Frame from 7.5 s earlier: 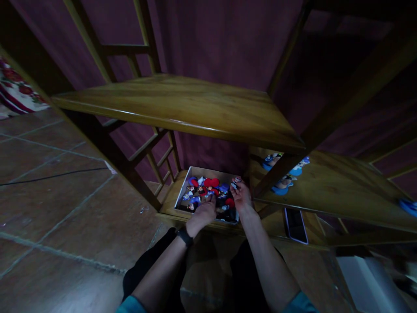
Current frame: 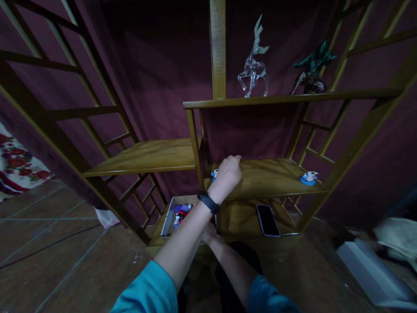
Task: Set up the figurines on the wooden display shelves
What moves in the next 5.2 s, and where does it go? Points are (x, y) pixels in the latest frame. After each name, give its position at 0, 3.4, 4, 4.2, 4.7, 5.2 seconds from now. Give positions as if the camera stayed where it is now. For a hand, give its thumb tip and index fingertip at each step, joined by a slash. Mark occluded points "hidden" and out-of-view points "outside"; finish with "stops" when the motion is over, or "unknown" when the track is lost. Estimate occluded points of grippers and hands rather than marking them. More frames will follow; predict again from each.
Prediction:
small figurine with round blue base: hidden (198, 214) (205, 215) (205, 215) (202, 219) (199, 222)
left hand: (238, 169)/(242, 159) (186, 227)/(186, 220) (197, 226)/(197, 222) (199, 230)/(200, 224) (195, 220)/(193, 218) (194, 220)/(193, 220)
right hand: (195, 232)/(192, 231) (198, 214)/(196, 209) (204, 214)/(202, 212) (205, 213)/(204, 211) (202, 217)/(201, 213) (199, 219)/(197, 214)

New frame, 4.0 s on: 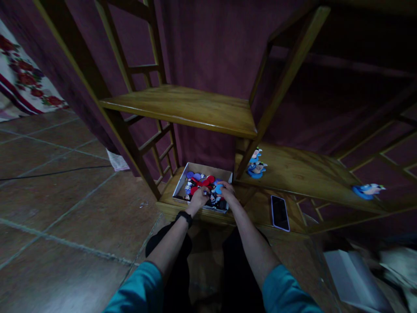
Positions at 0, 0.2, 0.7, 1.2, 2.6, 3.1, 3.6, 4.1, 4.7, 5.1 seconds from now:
small figurine with round blue base: (219, 189) (219, 189) (216, 192) (213, 194) (210, 192) (209, 195) (216, 205) (222, 218) (234, 223) (260, 228)
white and purple figurine: hidden hidden hidden hidden (200, 189) (202, 192) (200, 210) (208, 235) (219, 240) (239, 245)
left hand: (210, 197)/(210, 193) (210, 201)/(213, 196) (210, 191)/(207, 189) (210, 192)/(208, 190) (210, 192)/(208, 189) (208, 198)/(209, 190) (213, 210)/(210, 208) (222, 219)/(217, 225) (233, 222)/(229, 225) (256, 231)/(249, 229)
right hand: (219, 188)/(217, 185) (220, 187)/(218, 184) (217, 190)/(216, 186) (214, 192)/(212, 186) (212, 188)/(210, 186) (211, 193)/(210, 189) (220, 206)/(219, 200) (223, 218)/(222, 208) (235, 222)/(232, 210) (258, 227)/(252, 218)

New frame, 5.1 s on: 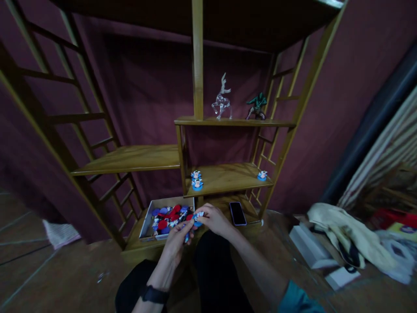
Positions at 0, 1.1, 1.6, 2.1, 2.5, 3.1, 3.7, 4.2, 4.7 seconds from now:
small figurine with round blue base: (197, 219) (254, 168) stops
white and purple figurine: (188, 237) hidden (173, 257) stops
right hand: (198, 220)/(193, 216) (255, 168)/(253, 166) (255, 168)/(254, 167) (255, 168)/(254, 167) (254, 168)/(254, 167) (263, 170)/(257, 168) (263, 176)/(259, 175) (263, 175)/(258, 173) (254, 167)/(251, 165)

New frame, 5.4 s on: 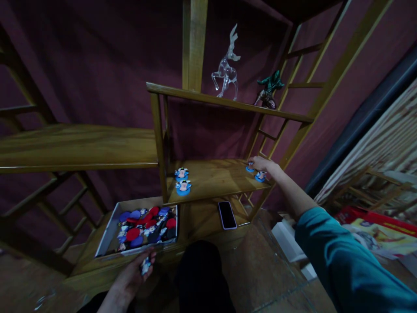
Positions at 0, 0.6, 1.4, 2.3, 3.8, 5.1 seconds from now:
white and purple figurine: (146, 265) (133, 228) (102, 225) (115, 221) (115, 219) (131, 213)
left hand: (152, 255)/(152, 248) (133, 226)/(127, 223) (101, 223)/(98, 221) (115, 224)/(113, 218) (115, 224)/(112, 217) (132, 216)/(130, 210)
right hand: (250, 167)/(248, 163) (184, 241)/(177, 242) (159, 220)/(155, 223) (159, 231)/(155, 230) (136, 247)/(127, 247) (140, 218)/(139, 216)

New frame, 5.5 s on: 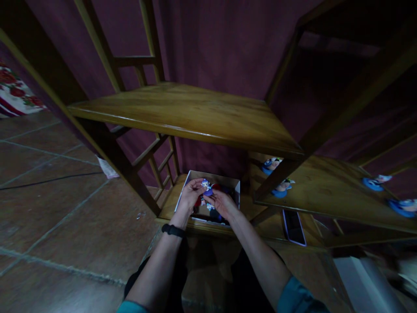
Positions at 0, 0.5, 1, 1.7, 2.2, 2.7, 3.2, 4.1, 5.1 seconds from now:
white and purple figurine: (206, 185) (206, 184) (208, 184) (207, 186) (211, 184) (208, 184) (214, 190) (218, 186) (218, 189)
left hand: (209, 189)/(205, 181) (208, 188)/(204, 180) (211, 188)/(206, 181) (209, 189)/(207, 184) (210, 188)/(210, 179) (213, 189)/(213, 185) (211, 194)/(213, 185) (215, 190)/(215, 192) (215, 193)/(214, 193)
right hand: (211, 190)/(210, 190) (212, 189)/(212, 188) (214, 189)/(216, 188) (212, 190)/(213, 187) (212, 187)/(212, 185) (211, 187)/(211, 185) (213, 192)/(213, 185) (217, 188)/(218, 184) (216, 191)/(216, 187)

